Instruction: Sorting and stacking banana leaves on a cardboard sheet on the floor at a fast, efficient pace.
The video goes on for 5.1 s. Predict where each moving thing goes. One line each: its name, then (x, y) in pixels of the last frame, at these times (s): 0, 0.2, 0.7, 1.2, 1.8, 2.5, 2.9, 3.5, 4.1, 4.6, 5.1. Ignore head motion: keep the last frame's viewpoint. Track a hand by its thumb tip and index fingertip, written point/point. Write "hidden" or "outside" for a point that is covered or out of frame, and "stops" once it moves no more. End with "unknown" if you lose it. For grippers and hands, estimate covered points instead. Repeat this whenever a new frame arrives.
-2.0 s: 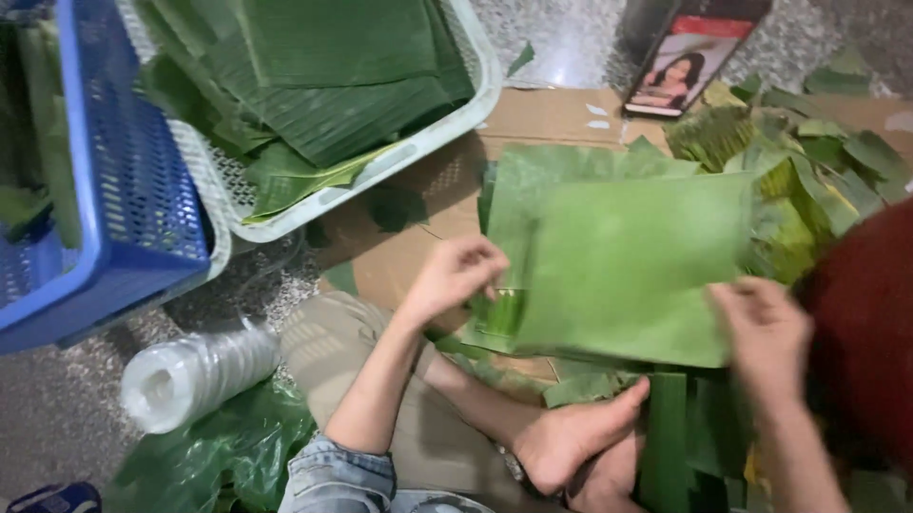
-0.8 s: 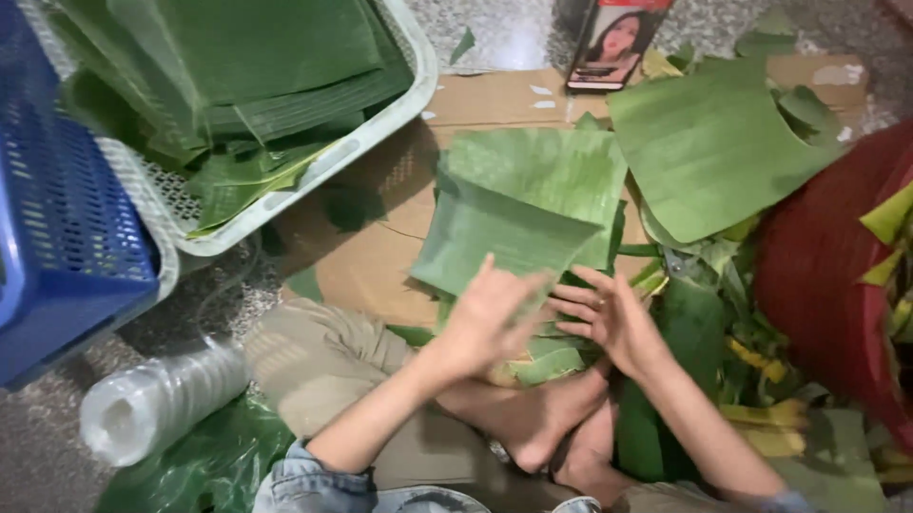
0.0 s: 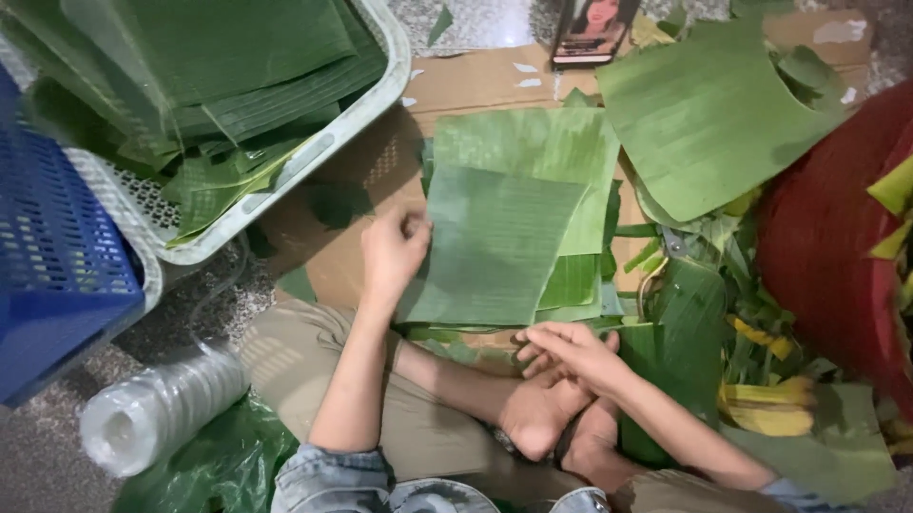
bright green banana leaf with pale underside: (702, 121) (702, 121) (702, 121) (702, 121) (702, 121) (702, 121) (697, 108) (570, 308) (522, 222) stops
grey-green rectangular banana leaf: (492, 248) (488, 260) (520, 276) (519, 249) (523, 251) (524, 253) (524, 310) stops
left hand: (428, 227)/(420, 218) (434, 251)/(436, 251) (482, 383)/(492, 387) (442, 219)/(423, 208) (442, 230)/(434, 229) (441, 224)/(434, 234) (436, 220)/(421, 219) (487, 300)/(500, 249) (453, 252)/(434, 232) (500, 334)/(535, 258) (505, 328)/(530, 266)
right hand: (535, 332)/(521, 337) (536, 333)/(514, 341) (577, 297)/(578, 289) (580, 257)/(601, 251) (585, 243)/(594, 245) (587, 240)/(597, 248) (687, 208)/(689, 186) (670, 306)/(677, 292) (577, 278)/(579, 270) stops

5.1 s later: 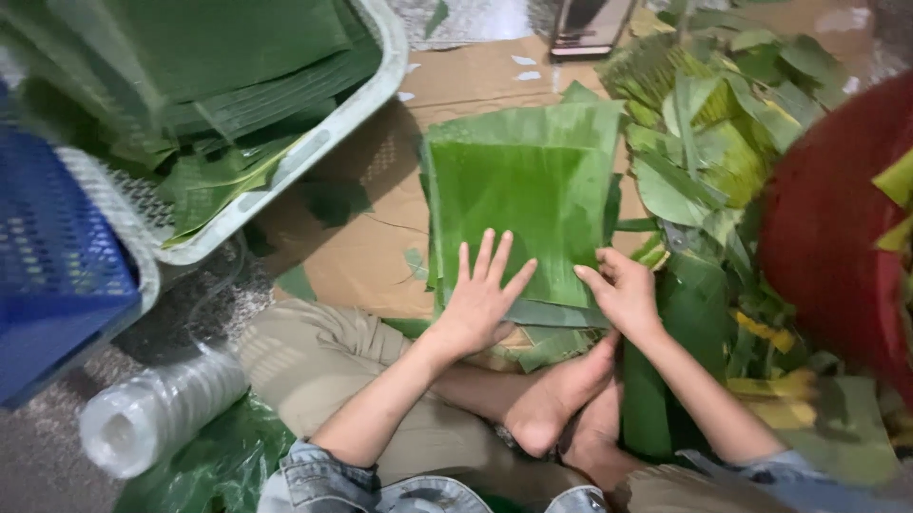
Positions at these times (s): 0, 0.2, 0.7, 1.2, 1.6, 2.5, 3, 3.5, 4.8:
dark green square banana leaf with yellow edge: hidden hidden hidden hidden hidden (753, 437) (597, 303) (528, 217) (483, 150)
green banana leaf with pale ribbed underside: hidden hidden hidden hidden hidden (713, 297) (713, 297) (713, 297) (589, 207)
left hand: (505, 325)/(532, 263) (494, 284)/(486, 211) (210, 93)/(195, 71) (226, 83)/(204, 134) (242, 108)/(231, 126) (595, 384)/(607, 283) (527, 305)/(543, 289) (458, 210)/(452, 198) (539, 293)/(526, 267)
right hand: (580, 271)/(586, 264) (584, 267)/(603, 251) (617, 263)/(626, 244) (614, 267)/(620, 250) (637, 268)/(656, 252) (682, 405)/(696, 407) (698, 250)/(693, 247) (596, 260)/(597, 248) (616, 296)/(626, 293)

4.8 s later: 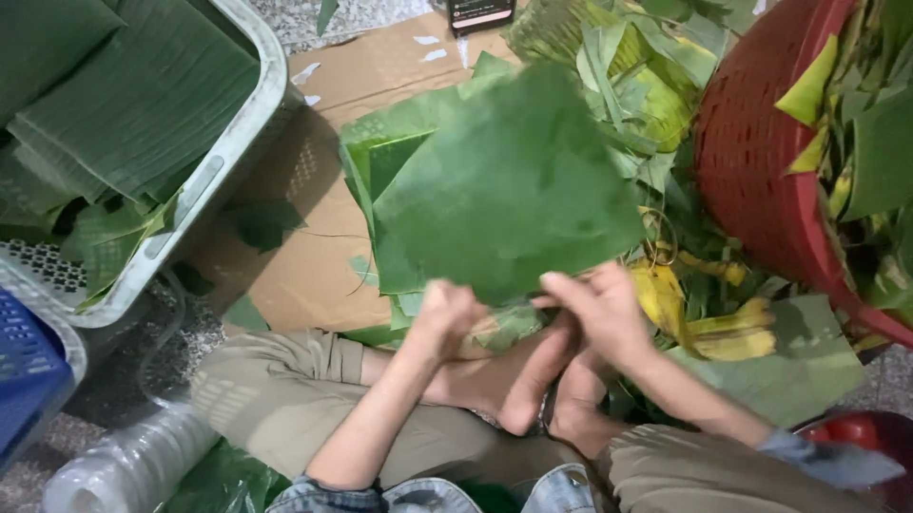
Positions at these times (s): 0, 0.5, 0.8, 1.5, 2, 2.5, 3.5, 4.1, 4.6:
green banana leaf with pale ribbed underside: (506, 192) (463, 203) (458, 206) (626, 69) (629, 61) (620, 68) stops
dark green wavy-edged banana leaf: hidden hidden hidden (126, 116) (166, 98) outside (444, 217) (443, 228) (417, 230)
left hand: (477, 288)/(466, 262) (407, 265)/(387, 270) (396, 265)/(381, 263) (371, 244)/(367, 230) (137, 155)/(128, 183) outside (419, 279)/(410, 280) (425, 271)/(425, 250) (341, 238)/(343, 211)
right hand: (550, 277)/(560, 272) (536, 250)/(543, 236) (528, 250)/(533, 240) (659, 171)/(643, 118) (650, 201)/(650, 147) (620, 205)/(614, 170) (516, 282)/(527, 275) (523, 248)/(528, 233) (539, 243)/(558, 213)

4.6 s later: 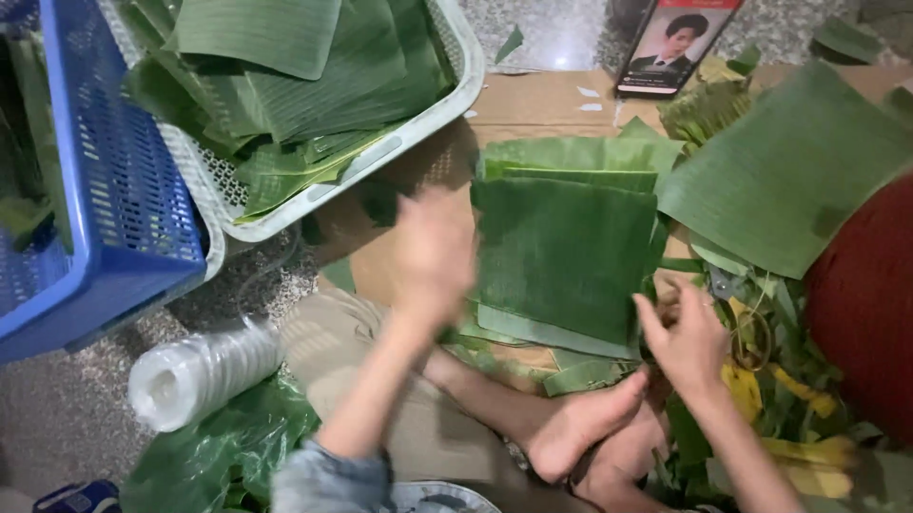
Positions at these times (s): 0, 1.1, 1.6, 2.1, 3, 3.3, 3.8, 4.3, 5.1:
pale grey-green square banana leaf: (260, 31) (269, 4) (655, 224) (822, 180) (832, 187) stops
glossy dark green banana leaf: (357, 21) (357, 21) (357, 21) (357, 21) (333, 106) (639, 369) (579, 329) (578, 334) (549, 248)
left hand: (458, 233)/(469, 210) (255, 48)/(254, 33) (662, 386)/(659, 378) (246, 87)/(242, 83) (224, 167)/(172, 76) (489, 371)/(493, 385) (479, 313)/(486, 341) (485, 312)/(478, 339) (601, 292)/(627, 238)
right hand: (635, 301)/(666, 279) (659, 312)/(671, 292) (656, 362)/(710, 311) (850, 287)/outside (697, 314)/(719, 273) (671, 315)/(606, 300) (696, 287)/(631, 278) (655, 296)/(644, 288) (607, 308)/(604, 296)

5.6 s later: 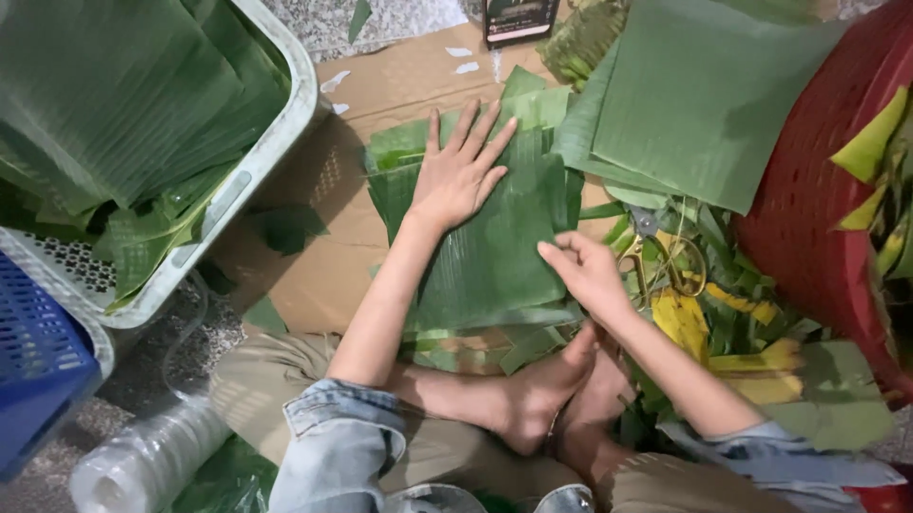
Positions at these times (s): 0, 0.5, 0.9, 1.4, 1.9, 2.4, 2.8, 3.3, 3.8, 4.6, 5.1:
pale grey-green square banana leaf: (702, 97) (702, 97) (702, 97) (702, 97) (702, 97) (702, 97) (702, 97) (702, 97) (702, 97) (637, 104) (466, 184)
left hand: (506, 170)/(516, 124) (471, 219)/(461, 166) (466, 213)/(462, 167) (448, 202)/(434, 160) (456, 142)/(447, 104) (455, 157)/(450, 125) (441, 137)/(436, 131) (427, 131)/(426, 114) (442, 165)/(434, 134) (475, 251)/(482, 229) (419, 215)/(415, 213)
right hand: (545, 253)/(553, 247) (554, 230)/(555, 225) (478, 259)/(473, 205) (486, 209)/(493, 152) (517, 312)/(463, 278) (505, 324)/(458, 271) (490, 295)/(463, 284) (502, 321)/(465, 277) (512, 311)/(500, 273) (580, 179)/(579, 171) (537, 225)/(532, 208)

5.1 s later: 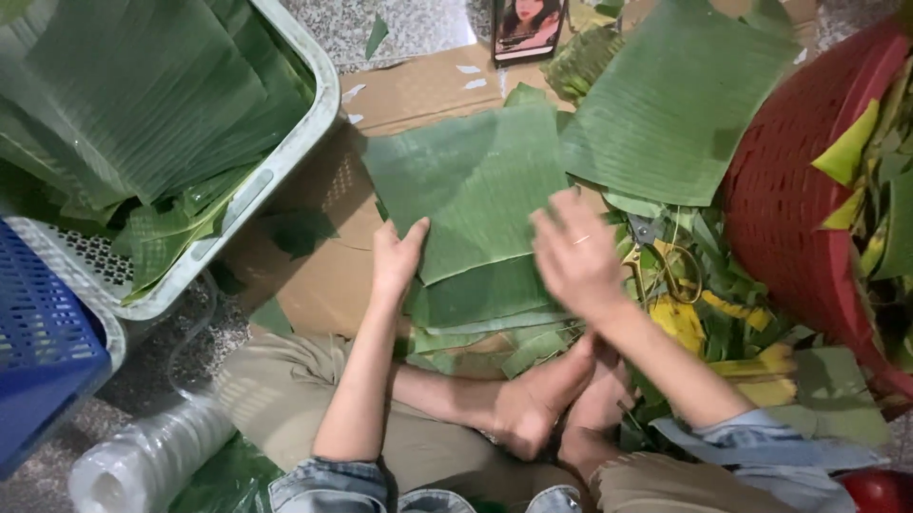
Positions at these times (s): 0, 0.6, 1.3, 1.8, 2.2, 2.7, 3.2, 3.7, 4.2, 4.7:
green banana leaf with pale ribbed underside: (673, 103) (687, 85) (483, 257) (477, 251) (480, 249) (488, 250) (483, 252) (488, 253) stops
pale grey-green square banana leaf: (471, 192) (474, 193) (463, 152) stops
small pale green leaf scrap: hidden hidden hidden (609, 222) (608, 223) (590, 201) hidden hidden hidden hidden
left hand: (424, 222)/(420, 220) (420, 229)/(384, 207) (413, 273)/(406, 269) (409, 288)/(413, 301) (419, 282)/(404, 302) (404, 247)/(396, 254) (396, 248)/(394, 259) (405, 238)/(399, 248) (233, 218)/(216, 206) (170, 153)/(130, 153)
right hand: (539, 229)/(535, 212) (666, 170)/(664, 151) (607, 236)/(580, 231) (577, 257)/(590, 257) (571, 272)/(582, 273) (583, 232)/(569, 198) (678, 195)/(694, 131) (564, 238)/(570, 231) (601, 234)/(603, 220) (600, 239)/(603, 227)

